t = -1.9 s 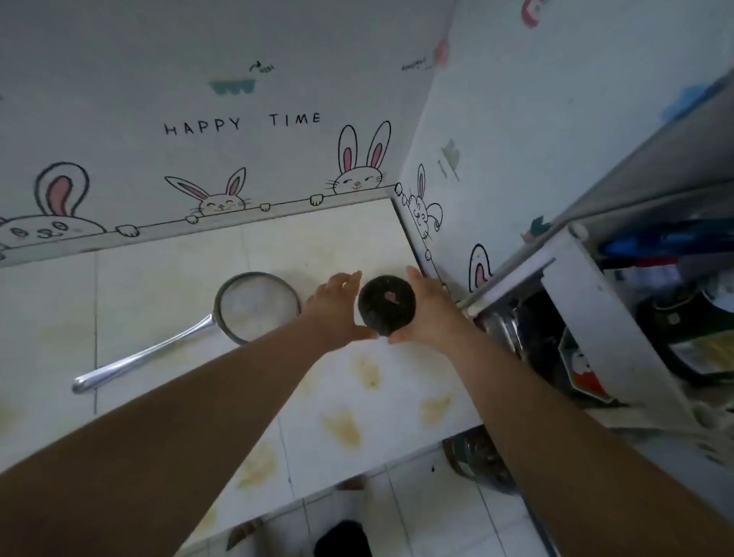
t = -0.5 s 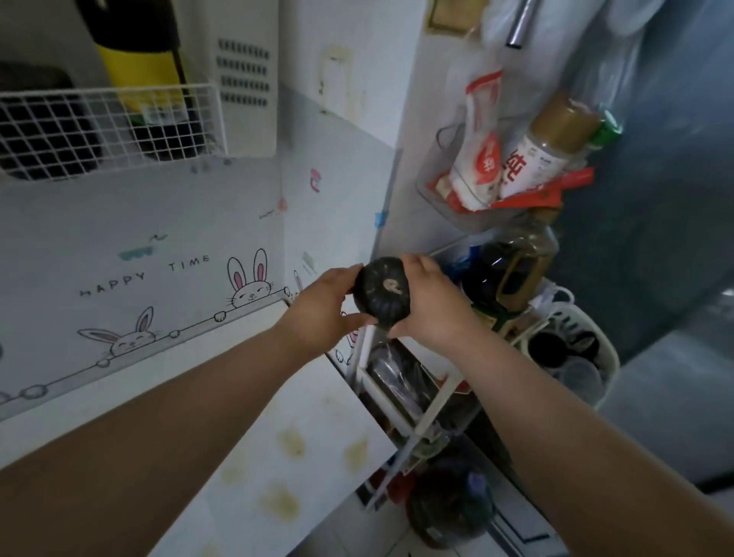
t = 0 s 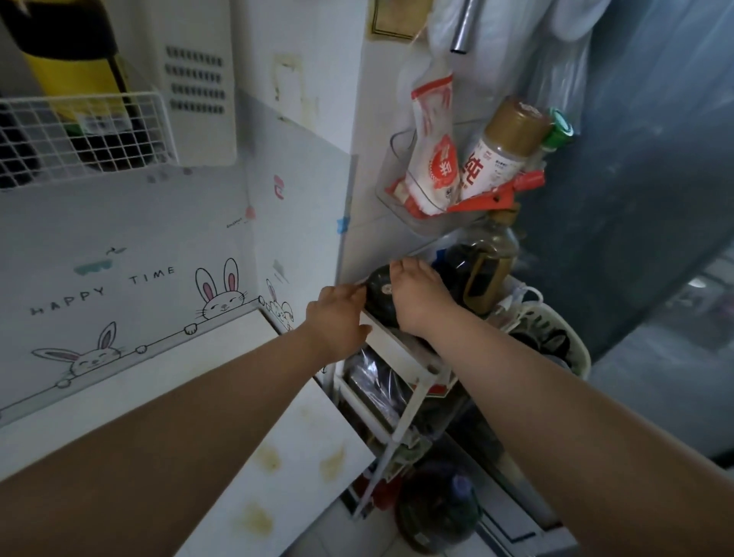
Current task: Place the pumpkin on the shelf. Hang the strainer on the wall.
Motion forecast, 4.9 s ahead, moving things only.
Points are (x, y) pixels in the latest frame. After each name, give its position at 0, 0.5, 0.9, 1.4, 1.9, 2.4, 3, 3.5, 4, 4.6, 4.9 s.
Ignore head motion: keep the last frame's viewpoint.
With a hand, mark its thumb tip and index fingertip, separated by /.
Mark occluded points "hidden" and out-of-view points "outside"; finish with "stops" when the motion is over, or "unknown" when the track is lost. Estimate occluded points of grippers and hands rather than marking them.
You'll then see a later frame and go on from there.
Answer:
metal mesh strainer: (132, 424) (132, 424) (132, 424) (136, 441) (146, 435) (171, 422) (203, 343) (212, 196) (220, 148) (246, 177) (248, 178)
left hand: (369, 323)/(365, 283) (360, 331)/(362, 293) (284, 363)/(283, 331) (125, 447)/(102, 430) (133, 442)/(114, 418) (156, 411)/(165, 377) (187, 332)/(178, 302) (190, 155)/(167, 100) (197, 81)/(169, 37) (218, 156)/(189, 109) (222, 190)/(205, 137)
right hand: (398, 299)/(398, 260) (396, 310)/(390, 284) (303, 324)/(293, 317) (179, 415)/(170, 394) (173, 426)/(156, 402) (165, 438)/(177, 387) (187, 347)/(201, 343) (188, 166)/(216, 169) (202, 97)/(217, 99) (247, 143)/(255, 132) (265, 163)/(264, 136)

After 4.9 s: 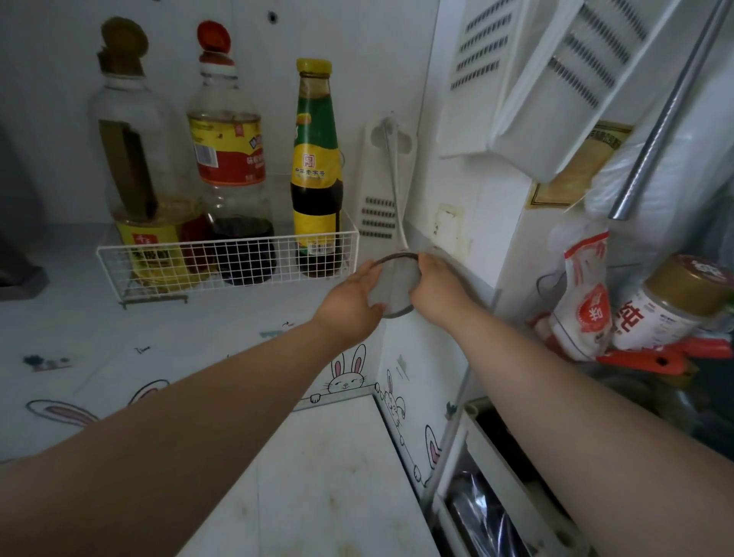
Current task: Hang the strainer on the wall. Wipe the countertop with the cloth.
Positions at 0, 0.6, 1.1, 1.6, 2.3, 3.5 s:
orange cloth: outside outside outside outside (258, 548) (360, 433)
left hand: (380, 301)/(377, 260) (298, 374)/(305, 360) outside/(139, 544) outside (241, 524)/(241, 526) (364, 456)/(359, 433)
right hand: (416, 283)/(418, 260) (317, 357)/(324, 329) (184, 525)/(186, 514) outside (290, 546)/(290, 537) (361, 458)/(369, 428)

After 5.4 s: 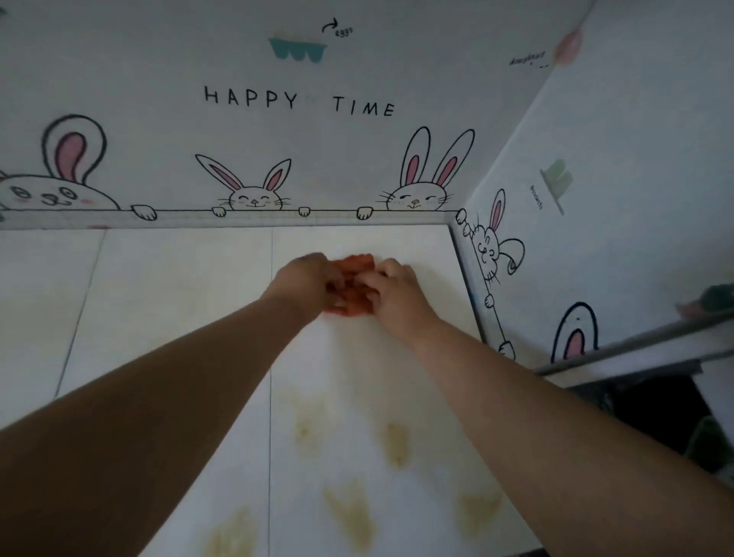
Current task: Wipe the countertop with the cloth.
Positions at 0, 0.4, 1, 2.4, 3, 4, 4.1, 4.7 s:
orange cloth: (351, 285) (327, 242) (328, 402) (267, 409) (262, 259) (188, 427) (190, 429) (162, 243)
left hand: (344, 299)/(342, 285) (317, 245)/(314, 229) (319, 425)/(313, 407) (256, 434)/(263, 426) (247, 271)/(260, 247) (182, 458)/(183, 453) (182, 463)/(182, 454) (153, 250)/(157, 241)
right hand: (369, 293)/(358, 285) (343, 241)/(337, 247) (335, 410)/(318, 388) (281, 419)/(269, 411) (276, 254)/(279, 256) (203, 436)/(188, 432) (188, 450)/(222, 441) (169, 230)/(180, 241)

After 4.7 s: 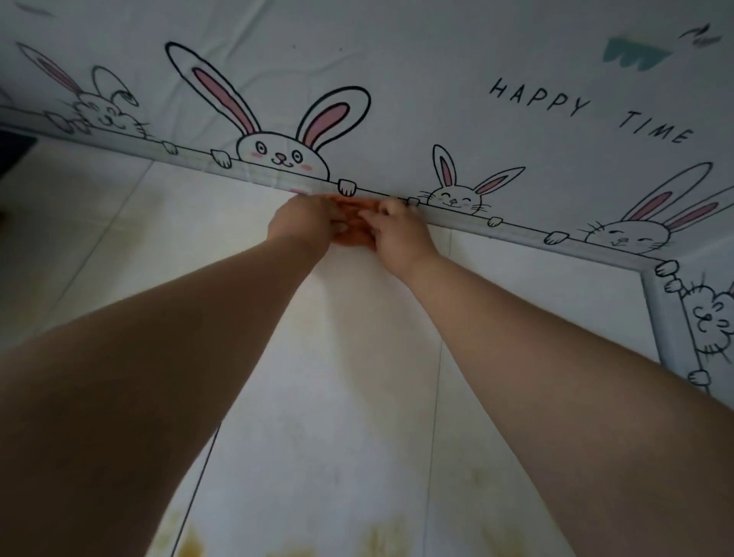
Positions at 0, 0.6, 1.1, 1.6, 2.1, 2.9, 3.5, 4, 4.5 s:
orange cloth: (353, 222) (309, 358) (316, 336) (301, 212) (254, 344) (281, 207) (198, 294) (182, 363) (207, 189)
left hand: (344, 226)/(345, 218) (301, 381)/(305, 366) (313, 349)/(306, 340) (295, 212)/(299, 197) (237, 357)/(235, 352) (272, 211)/(276, 205) (184, 303)/(194, 292) (161, 389)/(168, 380) (198, 198)/(202, 189)
right hand: (362, 211)/(375, 224) (336, 377)/(317, 355) (328, 351)/(354, 355) (322, 215)/(323, 205) (269, 368)/(257, 340) (310, 211)/(310, 218) (220, 310)/(210, 289) (214, 380)/(199, 361) (239, 188)/(229, 197)

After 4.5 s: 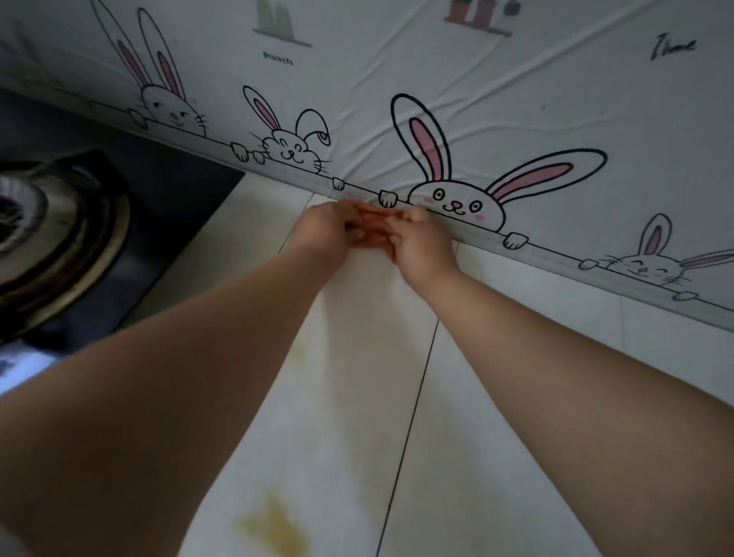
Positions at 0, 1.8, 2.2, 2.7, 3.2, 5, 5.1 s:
orange cloth: (369, 227) (293, 216) (257, 368) (261, 263) (230, 260) (133, 552) (120, 502)
left hand: (360, 236)/(362, 227) (272, 213)/(277, 206) (248, 390)/(254, 373) (239, 254)/(262, 257) (203, 256)/(216, 260) outside outside/(127, 493)
right hand: (399, 229)/(392, 239) (307, 219)/(312, 216) (275, 380)/(267, 366) (279, 278)/(275, 271) (234, 272)/(210, 260) (168, 544)/(136, 538) (142, 490)/(129, 470)

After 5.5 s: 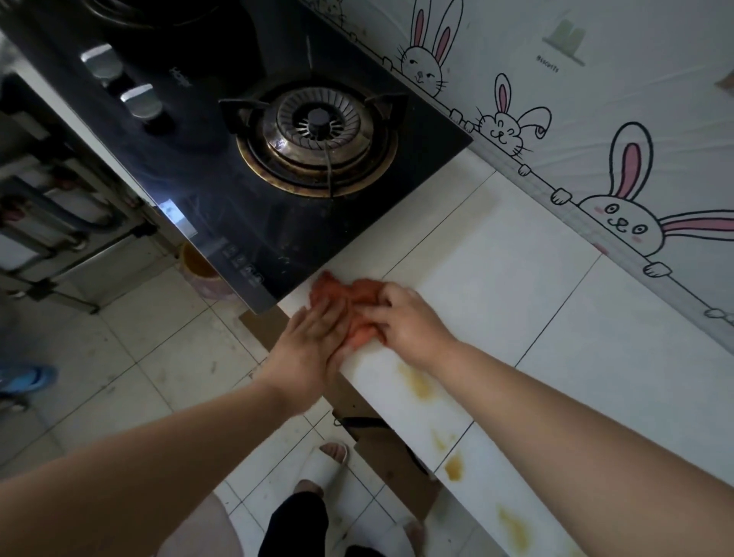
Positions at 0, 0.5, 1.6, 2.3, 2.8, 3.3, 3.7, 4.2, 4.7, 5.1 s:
orange cloth: (350, 310) (365, 365) (417, 364) (416, 433) (488, 337) (470, 512) (514, 378) outside (573, 423) outside
left hand: (351, 348)/(352, 308) (341, 426)/(354, 389) (386, 367)/(392, 363) (382, 437)/(392, 437) (465, 334)/(492, 324) (443, 511)/(447, 517) (484, 365)/(499, 356) (495, 546)/outside (539, 401)/(564, 399) outside
right hand: (355, 318)/(361, 310) (389, 342)/(372, 340) (420, 379)/(434, 385) (413, 441)/(422, 446) (496, 359)/(522, 362) (470, 530)/(501, 529) (517, 396)/(546, 401) outside (587, 428)/(609, 447) outside

